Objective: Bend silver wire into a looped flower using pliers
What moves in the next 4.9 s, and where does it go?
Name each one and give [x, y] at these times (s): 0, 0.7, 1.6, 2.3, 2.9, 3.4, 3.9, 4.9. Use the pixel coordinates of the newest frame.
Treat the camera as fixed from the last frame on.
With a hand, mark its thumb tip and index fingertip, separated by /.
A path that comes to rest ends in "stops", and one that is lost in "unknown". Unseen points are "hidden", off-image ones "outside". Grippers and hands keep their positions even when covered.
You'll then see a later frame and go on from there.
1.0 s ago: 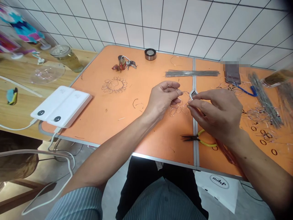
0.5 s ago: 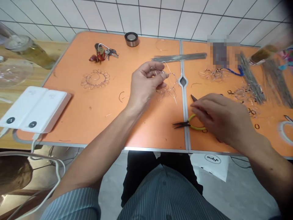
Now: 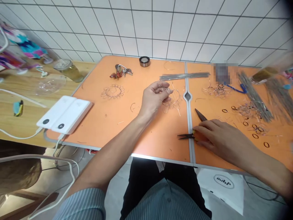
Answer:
silver wire looped flower: [171, 100] [171, 100] [175, 106] [174, 107] [173, 108] [174, 110] stops
yellow-handled pliers: [191, 136] hidden [196, 83] [197, 82] [189, 95] [188, 87] [190, 85] [192, 81]
left hand: [174, 90]/[169, 86] [176, 91]/[171, 87] [181, 95]/[174, 91] [176, 95]/[171, 92] stops

